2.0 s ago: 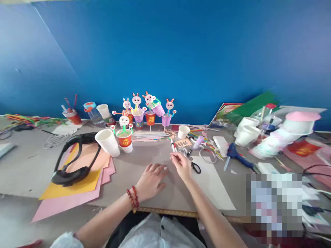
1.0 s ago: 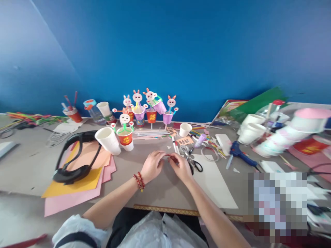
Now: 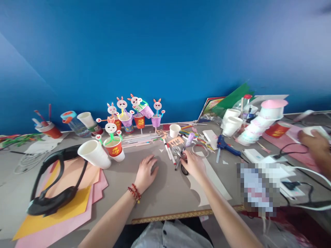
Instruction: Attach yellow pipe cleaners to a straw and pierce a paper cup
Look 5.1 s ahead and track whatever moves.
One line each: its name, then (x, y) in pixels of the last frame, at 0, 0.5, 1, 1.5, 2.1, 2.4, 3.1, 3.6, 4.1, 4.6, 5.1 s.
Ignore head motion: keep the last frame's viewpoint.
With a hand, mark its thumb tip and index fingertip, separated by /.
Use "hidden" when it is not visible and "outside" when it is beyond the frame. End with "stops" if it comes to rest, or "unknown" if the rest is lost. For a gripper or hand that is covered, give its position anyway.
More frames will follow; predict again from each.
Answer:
white paper cup: (91, 152) (91, 152) (91, 152) (91, 152) (92, 150) (92, 151) (67, 140) (158, 171) (156, 164) (156, 160) (157, 161)
left hand: (156, 167)/(158, 161) (155, 165)/(158, 162) (156, 166)/(158, 163) (155, 164)/(158, 161) (92, 156)/(96, 151) (89, 153)/(90, 158) (72, 153)/(72, 150) (152, 162)/(154, 163) (159, 164)/(158, 155) (160, 165)/(153, 153) (162, 169)/(154, 155)
right hand: (183, 159)/(183, 156) (201, 160)/(195, 153) (192, 165)/(189, 158) (166, 163)/(163, 161) (174, 171)/(170, 168) (176, 172)/(173, 170) (178, 175)/(174, 172) (160, 181)/(161, 163) (165, 173)/(162, 158) (157, 162)/(158, 151) (160, 165)/(161, 149)

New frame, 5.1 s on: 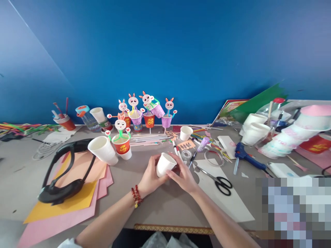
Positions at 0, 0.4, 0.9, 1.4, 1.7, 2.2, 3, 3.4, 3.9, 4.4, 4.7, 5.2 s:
white paper cup: (165, 165) (166, 164) (164, 165) (166, 166) (153, 156) (167, 146) stops
pale blue-white straw: hidden hidden hidden hidden hidden hidden hidden (153, 129) (170, 156) (157, 177) (157, 179) (158, 187)
left hand: (170, 174)/(162, 157) (169, 173)/(165, 156) (170, 175)/(165, 157) (168, 175)/(165, 158) (159, 162)/(152, 150) (154, 160)/(147, 147) (148, 164)/(150, 157) (145, 161)/(149, 155) (152, 163)/(150, 152) (150, 156)/(152, 164) (151, 153)/(152, 160) (163, 158)/(164, 162)

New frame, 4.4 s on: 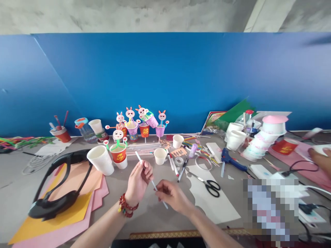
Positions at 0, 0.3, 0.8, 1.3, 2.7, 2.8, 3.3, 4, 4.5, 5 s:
pale blue-white straw: (152, 180) (152, 183) (152, 192) (155, 193) (155, 188) (153, 185) (144, 193) (147, 200) (146, 204) (145, 209)
bunch of yellow pipe cleaners: hidden hidden hidden hidden (193, 127) (184, 136) (160, 164) (162, 167) (161, 169) (161, 171)
left hand: (145, 161)/(147, 168) (146, 158)/(147, 165) (157, 164)/(158, 168) (160, 166)/(163, 172) (157, 164)/(158, 170) (157, 163)/(156, 168) (158, 175)/(158, 179) (161, 182)/(163, 188) (160, 186)/(162, 191) (159, 190)/(163, 195)
right hand: (156, 192)/(158, 192) (153, 195)/(156, 197) (204, 145)/(203, 147) (186, 139)/(186, 137) (190, 129)/(191, 130) (183, 139)/(184, 138) (158, 165)/(162, 165) (159, 168)/(156, 179) (159, 172)/(153, 179) (157, 176)/(153, 182)

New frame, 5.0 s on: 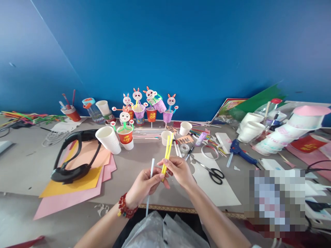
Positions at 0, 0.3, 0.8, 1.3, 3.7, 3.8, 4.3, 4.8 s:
pale blue-white straw: (150, 187) (150, 189) (149, 191) (149, 193) (156, 176) stops
bunch of yellow pipe cleaners: (167, 155) (167, 156) (169, 158) (167, 160) (169, 145) stops
left hand: (164, 173)/(167, 177) (164, 174)/(168, 177) (165, 178)/(168, 181) (165, 181)/(168, 184) (169, 162)/(170, 166) stops
right hand: (163, 160)/(159, 165) (163, 160)/(158, 166) (167, 160)/(159, 165) (165, 163)/(158, 166) (210, 133)/(210, 134) (210, 134)/(212, 135) (208, 132)/(210, 135) (207, 133)/(208, 131)

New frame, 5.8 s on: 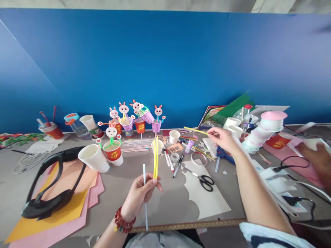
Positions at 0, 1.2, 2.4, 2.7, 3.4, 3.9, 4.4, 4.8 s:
pale blue-white straw: (145, 196) (147, 193) (146, 194) (145, 194) (143, 198) (142, 199) (141, 200) (141, 205)
bunch of yellow pipe cleaners: (156, 158) (155, 157) (155, 157) (157, 159) (158, 161) (155, 163) (157, 163) (157, 170)
single yellow pipe cleaner: (197, 131) (193, 129) (159, 157) (160, 159) (209, 125) (193, 140) stops
left hand: (157, 177)/(160, 180) (157, 174)/(159, 177) (157, 175)/(159, 178) (159, 177)/(161, 179) (156, 180)/(158, 182) (156, 182)/(158, 183) (154, 185)/(156, 186) (156, 188)/(158, 190)
right hand: (207, 136)/(205, 136) (194, 136)/(195, 134) (158, 173)/(162, 176) (161, 167)/(165, 163) (206, 117)/(210, 123) (157, 165)/(158, 170) (159, 163)/(162, 168) (161, 158)/(163, 162)

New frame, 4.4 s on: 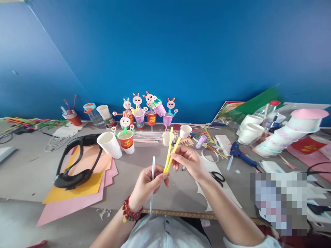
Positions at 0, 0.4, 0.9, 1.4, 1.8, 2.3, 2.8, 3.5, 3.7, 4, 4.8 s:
pale blue-white straw: (153, 185) (153, 189) (152, 189) (152, 188) (152, 188) (155, 189) (155, 192) (154, 190) (155, 191) (155, 193) (155, 168)
bunch of yellow pipe cleaners: (169, 154) (169, 160) (171, 158) (169, 157) (168, 158) (172, 159) (172, 162) (168, 160) (169, 159) (170, 161) (166, 170)
left hand: (166, 173)/(167, 175) (168, 176)/(169, 179) (167, 177)/(168, 180) (167, 176)/(169, 179) (167, 174)/(173, 178) (170, 176)/(175, 180) (170, 179)/(174, 183) (169, 177)/(175, 177) (172, 180)/(176, 177) (173, 182)/(176, 183) (171, 157)/(173, 157)
right hand: (173, 153)/(174, 158) (174, 149)/(176, 153) (179, 145)/(179, 149) (167, 161)/(165, 161) (165, 161)/(165, 162) (172, 150)/(170, 155) (174, 151)/(169, 151) (166, 165)/(165, 167) (167, 165)/(167, 168) (168, 164)/(168, 166) (163, 169)/(164, 174)

